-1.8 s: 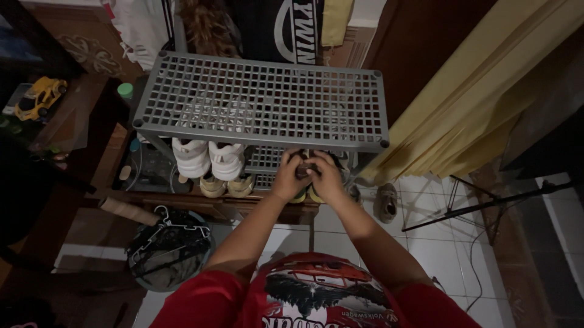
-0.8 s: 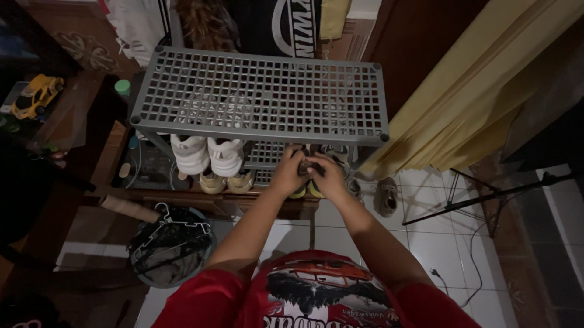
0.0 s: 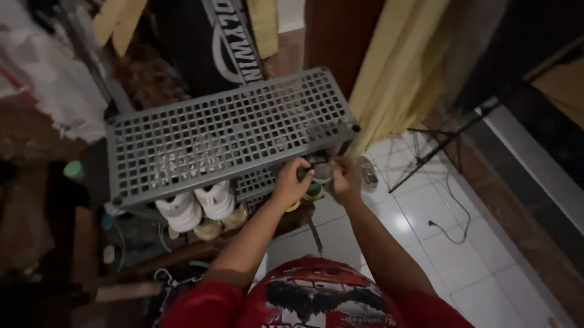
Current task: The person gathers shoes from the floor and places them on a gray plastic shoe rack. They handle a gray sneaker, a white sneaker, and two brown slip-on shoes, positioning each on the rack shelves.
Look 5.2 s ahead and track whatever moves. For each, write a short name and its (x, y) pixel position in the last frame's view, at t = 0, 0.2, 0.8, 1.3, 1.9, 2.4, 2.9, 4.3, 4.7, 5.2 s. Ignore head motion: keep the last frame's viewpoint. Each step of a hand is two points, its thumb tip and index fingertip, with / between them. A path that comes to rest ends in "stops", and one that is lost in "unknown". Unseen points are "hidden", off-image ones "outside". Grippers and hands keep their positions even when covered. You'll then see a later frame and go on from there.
brown slip-on loafer: (299, 168) (285, 173) (285, 173) hidden hidden hidden hidden hidden hidden hidden
left hand: (312, 170)/(309, 166) (301, 171)/(305, 175) (393, 258)/(390, 272) outside outside unknown
right hand: (334, 162)/(333, 161) (347, 165)/(341, 168) outside outside unknown

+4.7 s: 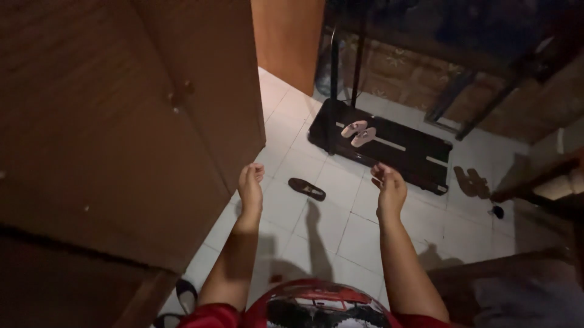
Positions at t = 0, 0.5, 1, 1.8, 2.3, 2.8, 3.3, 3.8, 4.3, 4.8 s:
brown slip-on loafer with white stuffing: (307, 189) (307, 189) (307, 189) (307, 189) (307, 189) (307, 189) (307, 189) (318, 188) (319, 184) (333, 153)
left hand: (252, 165)/(261, 166) (269, 117)/(275, 119) (310, 78)/(312, 84) (334, 69)/(335, 72) (327, 82)/(330, 86) (323, 113)/(325, 116) (316, 140)/(316, 143) (311, 161)/(306, 165) (310, 159)/(308, 161) (324, 131)/(318, 131)
right hand: (387, 168)/(379, 164) (374, 129)/(369, 128) (394, 97)/(388, 96) (400, 83)/(395, 82) (383, 90)/(379, 90) (362, 116)/(359, 116) (349, 150)/(347, 151) (327, 179)/(333, 185) (335, 183)/(335, 184) (353, 149)/(351, 147)

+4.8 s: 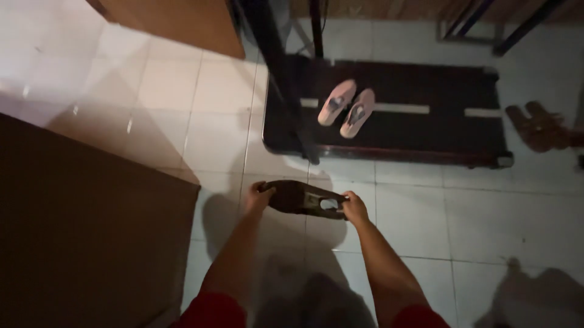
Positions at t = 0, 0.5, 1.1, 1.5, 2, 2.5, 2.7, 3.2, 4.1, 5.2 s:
brown slip-on loafer with white stuffing: (306, 200) (344, 193) (423, 126) (560, 85) outside outside outside outside hidden hidden
left hand: (275, 185)/(264, 181) (308, 199)/(302, 192) (400, 176)/(377, 141) (500, 157)/(497, 86) outside outside outside outside unknown
right hand: (343, 203)/(338, 194) (390, 227)/(387, 207) (432, 237)/(455, 207) (523, 228)/(526, 193) outside outside outside unknown

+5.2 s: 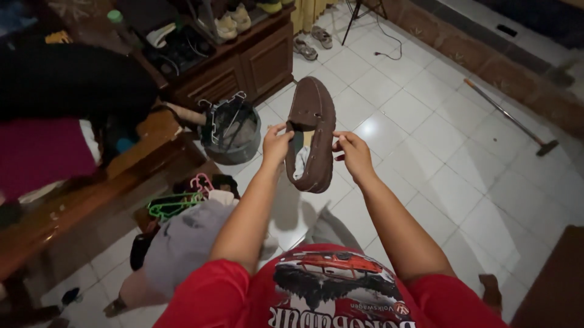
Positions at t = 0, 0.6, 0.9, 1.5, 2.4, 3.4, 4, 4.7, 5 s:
brown slip-on loafer with white stuffing: (310, 134) (343, 77) (344, 64) (339, 10) outside outside outside outside outside
left hand: (292, 131)/(286, 122) (331, 81)/(319, 72) (337, 68)/(323, 59) (340, 14)/(323, 6) outside outside outside outside outside
right hand: (341, 134)/(334, 133) (347, 92)/(358, 82) (358, 71)/(364, 64) (349, 15)/(355, 8) outside outside outside outside outside

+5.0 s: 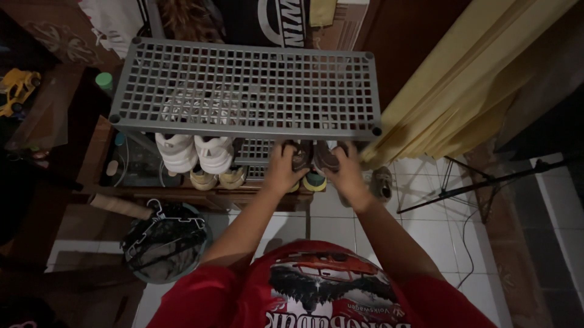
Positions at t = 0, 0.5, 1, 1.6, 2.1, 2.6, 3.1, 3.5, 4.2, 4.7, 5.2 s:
brown slip-on loafer: (299, 152) (297, 148) (295, 148) (295, 148) (295, 149) (296, 147) (293, 145) stops
brown slip-on loafer with white stuffing: (326, 154) (322, 149) (321, 148) (320, 149) (321, 149) (320, 147) (323, 145) (323, 145) stops
left hand: (309, 168)/(294, 149) (308, 159)/(298, 150) (308, 159)/(296, 150) (307, 158)/(293, 148) (305, 157)/(293, 153) (306, 159)/(296, 151) (297, 137)/(277, 129) (305, 138)/(279, 131) (306, 139)/(279, 134) (308, 138)/(280, 132) (311, 152)/(295, 133)
right hand: (322, 168)/(331, 153) (317, 163)/(326, 151) (317, 162)/(324, 148) (317, 162)/(325, 146) (318, 159)/(329, 147) (316, 158)/(325, 147) (320, 156)/(330, 135) (322, 166)/(334, 129) (324, 165)/(333, 133) (323, 163)/(333, 130) (316, 156)/(323, 136)

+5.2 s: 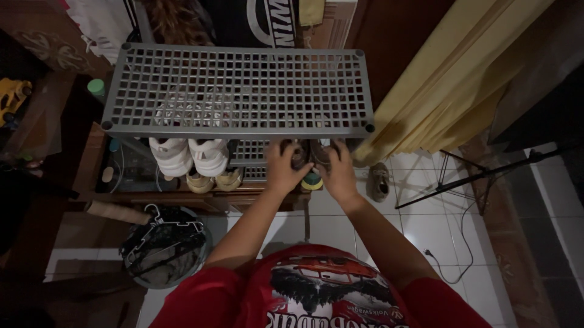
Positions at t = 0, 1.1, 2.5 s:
brown slip-on loafer: (296, 151) (304, 144) (291, 181)
brown slip-on loafer with white stuffing: (320, 152) (327, 144) (328, 173)
left hand: (311, 161)/(296, 141) (312, 159)/(300, 137) outside
right hand: (317, 165)/(325, 145) (326, 158)/(328, 140) (217, 283)/(218, 281)

